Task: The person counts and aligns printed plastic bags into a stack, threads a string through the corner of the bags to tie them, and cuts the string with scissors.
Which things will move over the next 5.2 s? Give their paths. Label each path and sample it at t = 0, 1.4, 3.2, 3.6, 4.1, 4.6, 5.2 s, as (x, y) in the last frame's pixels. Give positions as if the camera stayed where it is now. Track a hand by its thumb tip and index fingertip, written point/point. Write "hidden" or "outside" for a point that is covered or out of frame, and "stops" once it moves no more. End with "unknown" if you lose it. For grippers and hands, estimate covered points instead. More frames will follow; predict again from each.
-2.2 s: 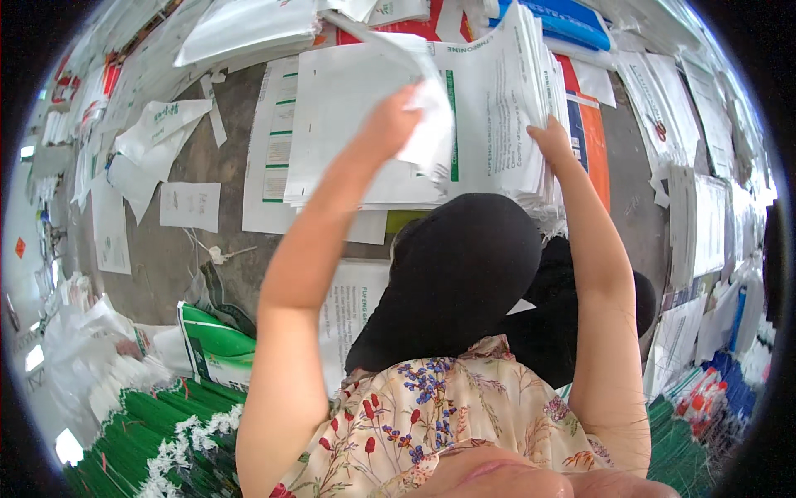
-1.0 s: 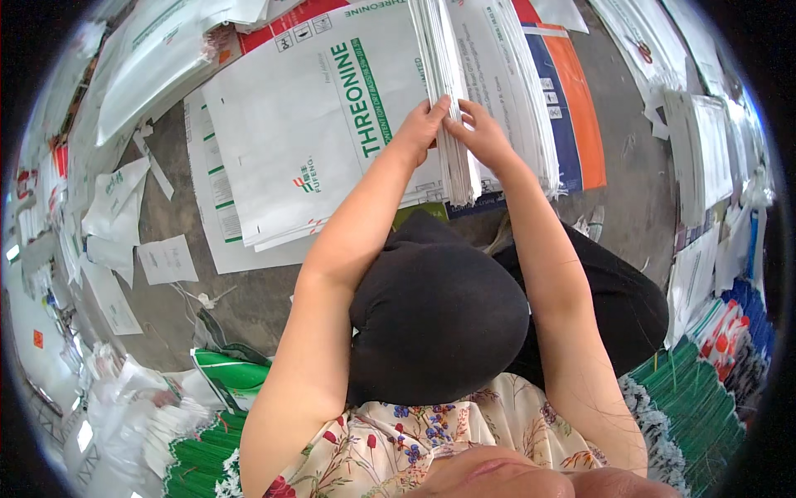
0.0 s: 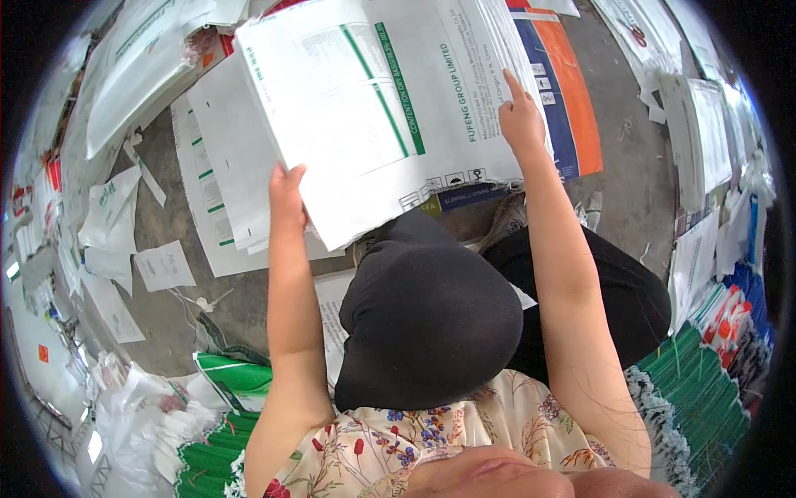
bundle of white L-Threonine bags: (354, 118) (345, 106) (301, 121) (323, 103) (224, 86) (192, 112) (520, 33)
left hand: (303, 166)/(302, 159) (347, 144)/(357, 145) (441, 134)/(402, 92) (381, 185)/(402, 203) (253, 210)/(267, 178) (202, 240)/(223, 200) (171, 160)/(169, 141)
right hand: (509, 105)/(508, 73) (370, 160)/(370, 156) (438, 130)/(452, 111) (454, 49)/(460, 41) unknown

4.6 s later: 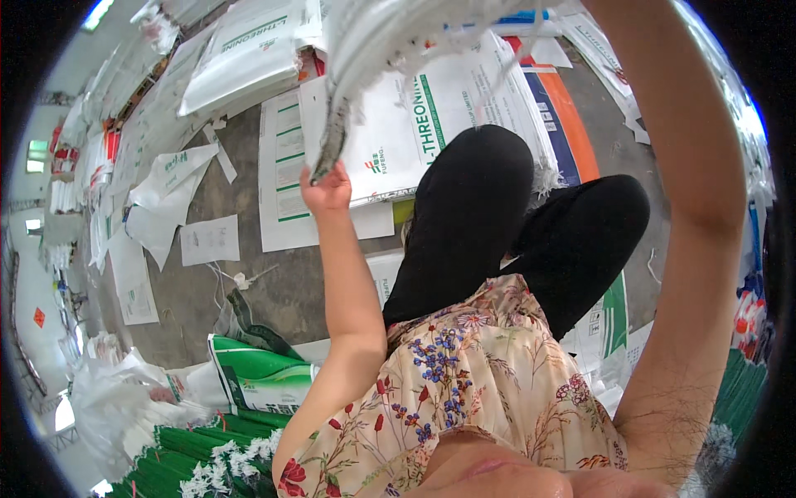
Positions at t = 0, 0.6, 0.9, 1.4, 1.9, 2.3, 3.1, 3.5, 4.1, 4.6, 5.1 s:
bundle of white L-Threonine bags: (386, 44) (511, 39) (478, 74) (480, 91) (532, 77) (658, 104) (726, 122) (744, 139) hidden hidden (640, 61)
left hand: (301, 167)/(324, 148) (308, 97)/(312, 84) (318, 81)/(309, 73) (332, 101)/(345, 103) (299, 30)/(308, 52) outside/(379, 10) outside/(572, 4) (655, 32)/(636, 33) (640, 17)/(638, 20) outside/(654, 6) (613, 29)/(610, 41)
right hand: outside (613, 12)/(610, 9) (578, 53)/(572, 43) (542, 78)/(534, 79) (662, 97)/(643, 98) unknown

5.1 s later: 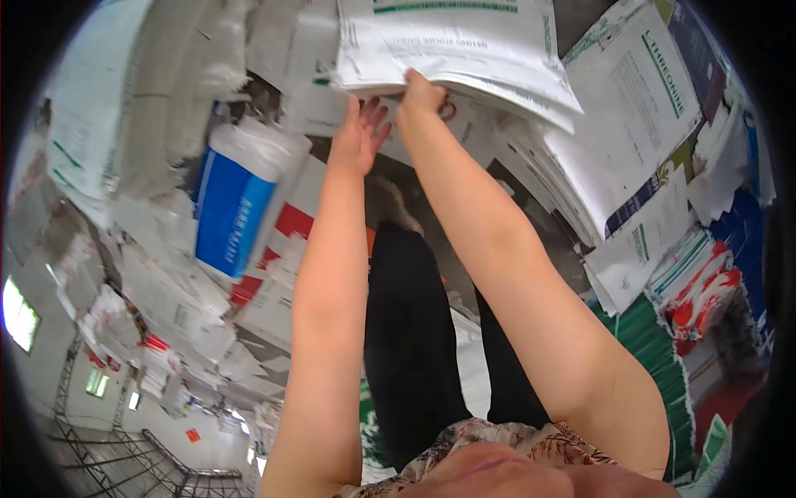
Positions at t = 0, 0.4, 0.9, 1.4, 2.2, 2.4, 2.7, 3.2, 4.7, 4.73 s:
bundle of white L-Threonine bags: (454, 44) (450, 68) (435, 46) (419, 42) (407, 70) (402, 66) (412, 62) (426, 57) (409, 30) (410, 24)
left hand: (348, 97)/(366, 97) (377, 97)/(389, 95) (318, 88)/(322, 80) (343, 114)/(349, 109) (362, 121)/(345, 121) (366, 118)/(366, 106) (382, 111)/(378, 95) (388, 110)/(379, 94) (385, 86)/(378, 75) (385, 86)/(378, 76)
right hand: (412, 70)/(425, 71) (403, 105)/(404, 103) (400, 141)/(398, 110) (387, 162)/(389, 152) (409, 154)/(404, 125) (405, 153)/(396, 128) (407, 116)/(399, 95) (412, 108)/(416, 91) (439, 88)/(420, 70) (441, 85)/(422, 66)

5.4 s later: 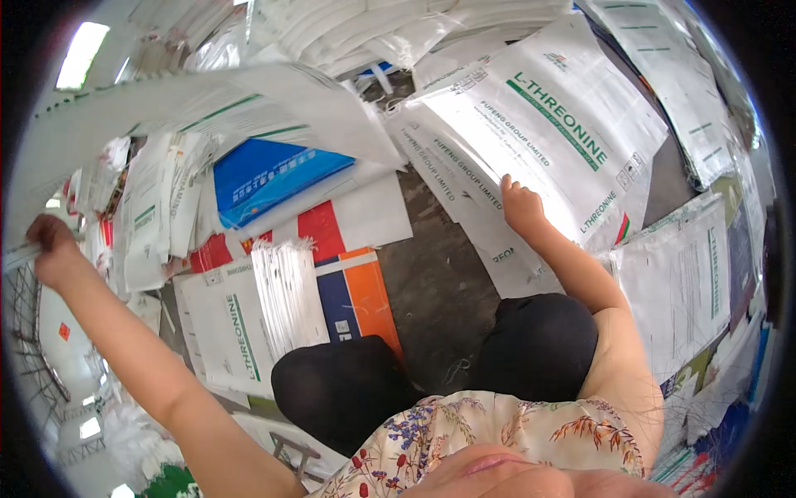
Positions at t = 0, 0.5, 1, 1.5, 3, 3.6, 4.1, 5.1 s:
bundle of white L-Threonine bags: (547, 131) (518, 123) stops
single white L-Threonine bag: (199, 112) (130, 303) (175, 420) (239, 365) (241, 337) (238, 344) (245, 338) (247, 330)
left hand: (34, 240)/(31, 228) (61, 378)/(67, 370) (187, 433)/(182, 430) (287, 369)/(284, 360) (286, 342)/(270, 345) (323, 420)/(331, 430) (298, 410)/(301, 416) (315, 408)/(326, 404)
right hand: (517, 202)/(512, 177) (504, 211)/(503, 191) (295, 261)/(302, 254) (251, 302)/(248, 282) (279, 261)/(272, 258) (272, 270)/(273, 276) (264, 252)/(265, 256) (272, 252)/(281, 244)

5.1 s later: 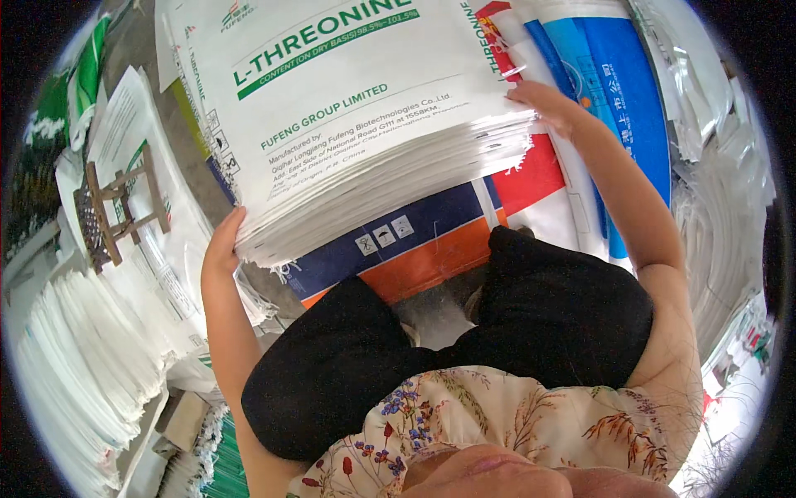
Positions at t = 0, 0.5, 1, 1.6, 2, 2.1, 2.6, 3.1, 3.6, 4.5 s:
single white L-Threonine bag: (348, 68) (342, 58) (385, 27) stops
red-handled scissors: hidden hidden hidden hidden hidden hidden hidden (638, 134) (633, 115) (633, 115)
left hand: (241, 209)/(250, 207) (241, 219)/(244, 215) (228, 140)/(225, 127) (285, 123)/(279, 109) (292, 130)/(284, 115) (290, 129)/(281, 115) (299, 133)/(286, 117) (315, 146)/(294, 123) (328, 161)/(315, 146) (249, 240)/(264, 243)
right hand: (503, 96)/(503, 96) (484, 108)/(475, 117) (519, 329)/(517, 321) (532, 320)/(535, 318) (537, 321)/(542, 319) (538, 318)/(542, 316) (555, 289)/(559, 292) (665, 189)/(656, 184) (538, 130)/(529, 109) (558, 127)/(556, 124)

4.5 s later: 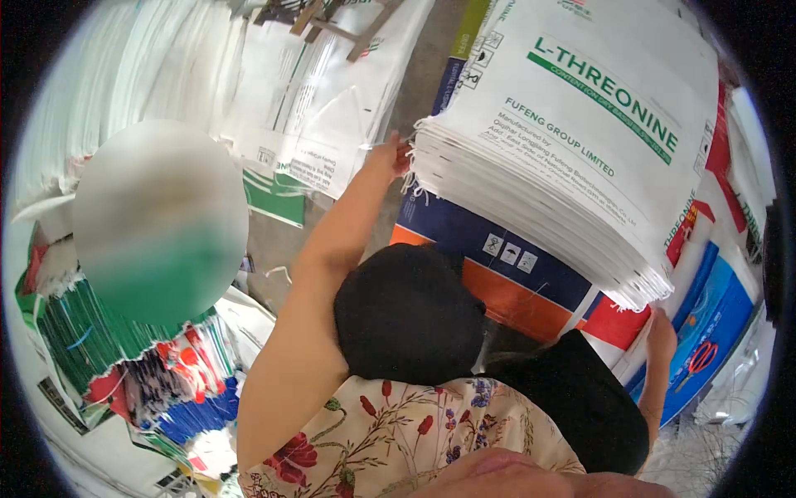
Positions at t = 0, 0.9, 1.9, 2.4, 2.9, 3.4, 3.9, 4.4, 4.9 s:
white plastic string: (358, 115) (390, 101) (394, 115) (393, 138) (381, 143) (377, 122) (343, 100) (503, 71) (628, 162)
left hand: (404, 139)/(409, 153) (440, 106)/(442, 118) (444, 109)/(440, 112) (383, 134)/(381, 135) (368, 120)/(365, 137) (346, 106)/(351, 111) (282, 72)/(292, 70) outside (670, 176)/(657, 181)
right hand: (660, 314)/(659, 310) (671, 337)/(669, 333) (691, 340)/(688, 340) (683, 339)/(681, 341) (683, 335)/(679, 337) (681, 333)/(677, 335) (676, 297)/(677, 295) (654, 281)/(653, 281) (639, 297)/(638, 295)

